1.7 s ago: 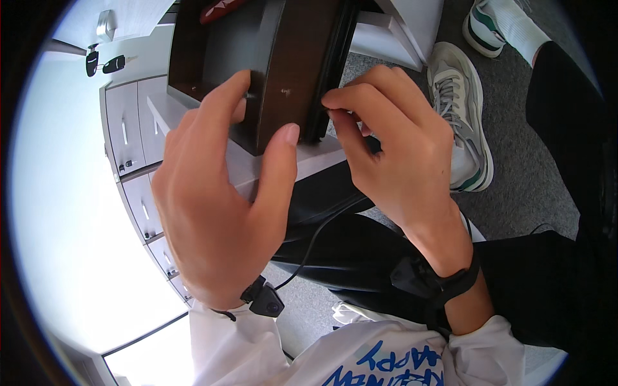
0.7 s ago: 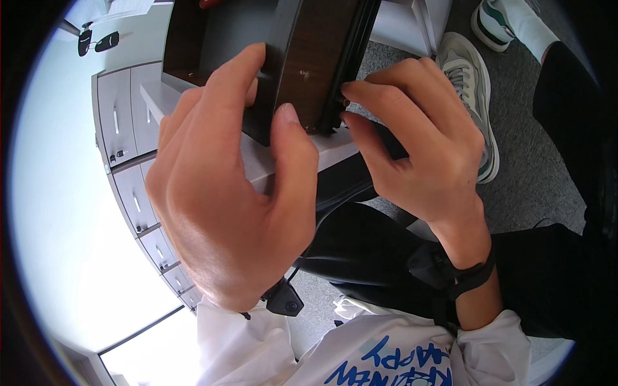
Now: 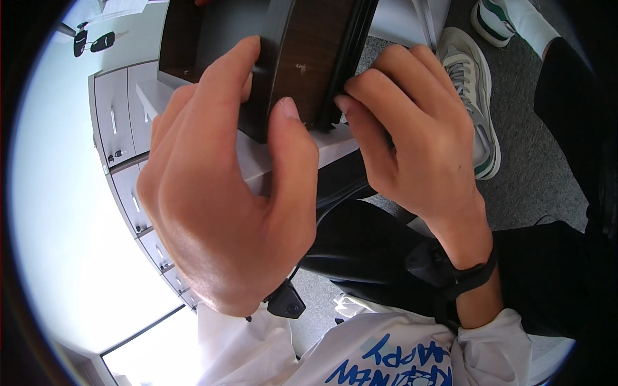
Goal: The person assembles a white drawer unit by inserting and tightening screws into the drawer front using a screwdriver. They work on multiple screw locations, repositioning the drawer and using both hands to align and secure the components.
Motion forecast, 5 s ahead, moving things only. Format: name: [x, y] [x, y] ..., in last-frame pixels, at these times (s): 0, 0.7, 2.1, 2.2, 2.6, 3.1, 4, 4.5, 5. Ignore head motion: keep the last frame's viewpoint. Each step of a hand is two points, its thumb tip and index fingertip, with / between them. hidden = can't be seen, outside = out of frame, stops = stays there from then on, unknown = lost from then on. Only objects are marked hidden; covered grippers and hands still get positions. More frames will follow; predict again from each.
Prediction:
left hand: [254, 107]/[249, 44] [257, 112]/[252, 51] [298, 119]/[266, 36] [294, 117]/[268, 33] [262, 143]/[258, 39] [271, 153]/[181, 48] [363, 155]/[315, 117] [348, 119]/[328, 112] [345, 117]/[328, 106]
right hand: [354, 104]/[355, 92] [351, 95]/[354, 88] [339, 110]/[343, 97] [337, 110]/[341, 99] [341, 108]/[345, 99] [353, 109]/[343, 104] [361, 107]/[352, 103] [359, 107]/[348, 105] [355, 96]/[346, 92]

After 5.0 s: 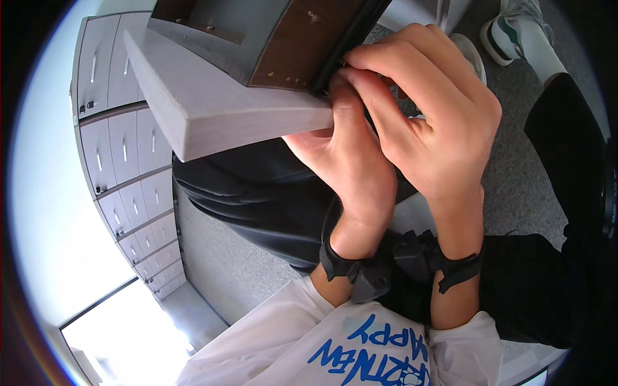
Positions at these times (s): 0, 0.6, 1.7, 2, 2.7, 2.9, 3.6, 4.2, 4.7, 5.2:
left hand: [344, 82]/[328, 68] [343, 83]/[322, 71] [347, 78]/[324, 68] [347, 78]/[328, 64] [358, 76]/[329, 65] [359, 76]/[329, 68] [359, 80]/[331, 71] [352, 80]/[329, 72] stops
right hand: [365, 59]/[360, 49] [351, 71]/[357, 61] [365, 64]/[358, 52] [375, 68]/[373, 57] [354, 60]/[356, 50] [370, 59]/[370, 52] [359, 72]/[359, 63] [361, 70]/[359, 51] [367, 68]/[359, 55] [359, 68]/[359, 51]

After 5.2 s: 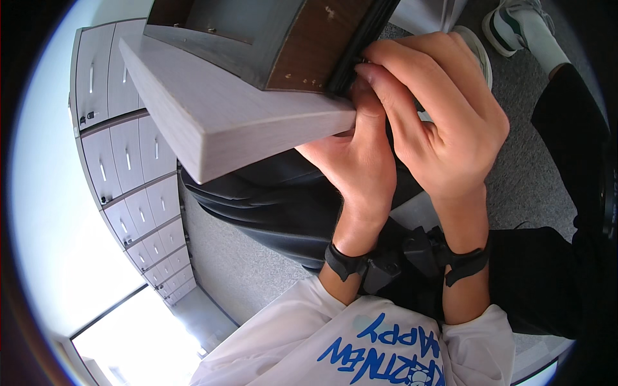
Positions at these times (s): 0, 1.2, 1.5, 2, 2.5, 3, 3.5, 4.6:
small metal screw: [363, 60] [357, 67] [357, 68] [377, 57] [400, 47] [376, 56] [359, 54] [361, 50]
left hand: [363, 78]/[342, 71] [364, 87]/[349, 81] [366, 86]/[348, 78] [371, 89]/[351, 82] [341, 84]/[233, 76] [357, 69]/[288, 48] [360, 65]/[289, 46] [353, 66]/[274, 53]
right hand: [374, 68]/[374, 50] [378, 61]/[370, 48] [375, 80]/[377, 65] [372, 70]/[369, 58] [412, 57]/[409, 45] [391, 67]/[394, 60] [373, 63]/[374, 50] [363, 46]/[378, 32]

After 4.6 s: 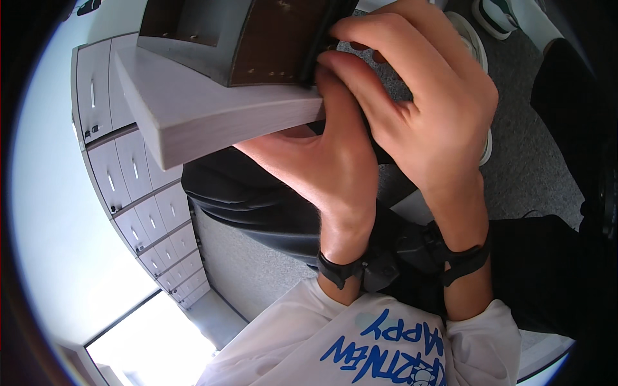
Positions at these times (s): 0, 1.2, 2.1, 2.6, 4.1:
right hand: [332, 41]/[341, 25] [338, 46]/[348, 24] [338, 58]/[339, 41] [336, 49]/[346, 34] [340, 58]/[336, 33]

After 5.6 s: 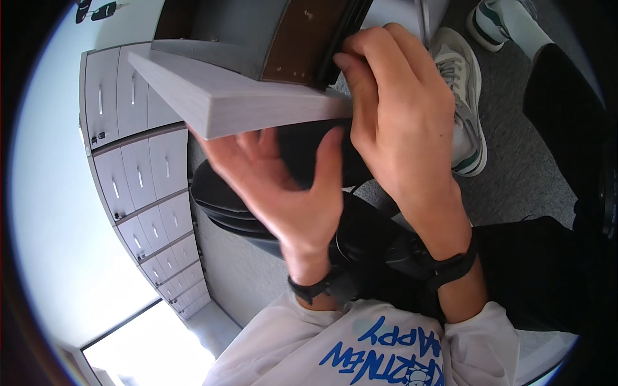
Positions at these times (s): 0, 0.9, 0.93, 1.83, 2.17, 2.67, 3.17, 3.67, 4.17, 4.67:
small metal screw: hidden [334, 69] [334, 70] hidden hidden hidden [312, 92] [312, 92] [312, 92] [333, 85]
black and yellow screwdriver: hidden hidden hidden hidden [558, 284] [547, 260] [529, 230] [501, 194] [472, 205] [447, 223]
left hand: [327, 131]/[188, 109] [268, 124]/[224, 87] [269, 127]/[224, 90] [228, 123]/[199, 110] [237, 119]/[206, 103] [251, 130]/[224, 84] [276, 172]/[248, 71] [359, 194]/[341, 160] [329, 112]/[323, 82] [320, 98]/[331, 88]
right hand: [347, 59]/[351, 51] [348, 81]/[343, 60] [347, 81]/[343, 63] [527, 300]/[561, 278] unknown

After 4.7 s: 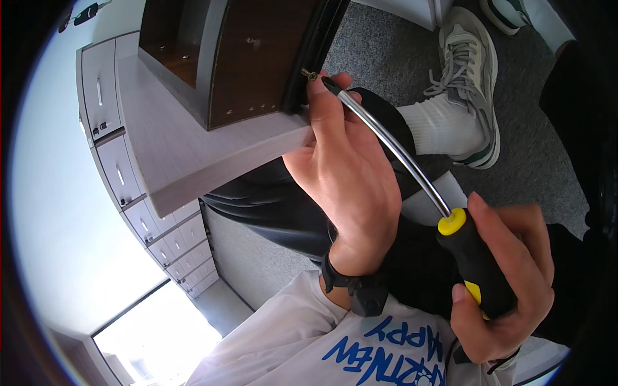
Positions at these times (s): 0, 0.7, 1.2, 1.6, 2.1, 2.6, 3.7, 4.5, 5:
small metal screw: [309, 74] [304, 78] [287, 95] [291, 107] [294, 111] [331, 91] [336, 88] [342, 99] [346, 109]
black and yellow screwdriver: [452, 223] [451, 210] [480, 202] [475, 223] [487, 197] [475, 200] [484, 195] [489, 197] [485, 222]
left hand: [304, 87]/[321, 73] [302, 98]/[327, 84] [318, 104]/[337, 102] [317, 110]/[330, 106] [325, 114]/[332, 114] [333, 116]/[339, 120] [305, 152]/[315, 117] [239, 152]/[262, 112] [245, 166]/[272, 121]
right hand: [465, 298]/[474, 204] [465, 286]/[465, 194] [479, 287]/[500, 224] [462, 319]/[506, 289] [499, 313]/[546, 239] [472, 311]/[542, 255] [488, 285]/[541, 257] [514, 286]/[521, 247] [482, 301]/[522, 254]

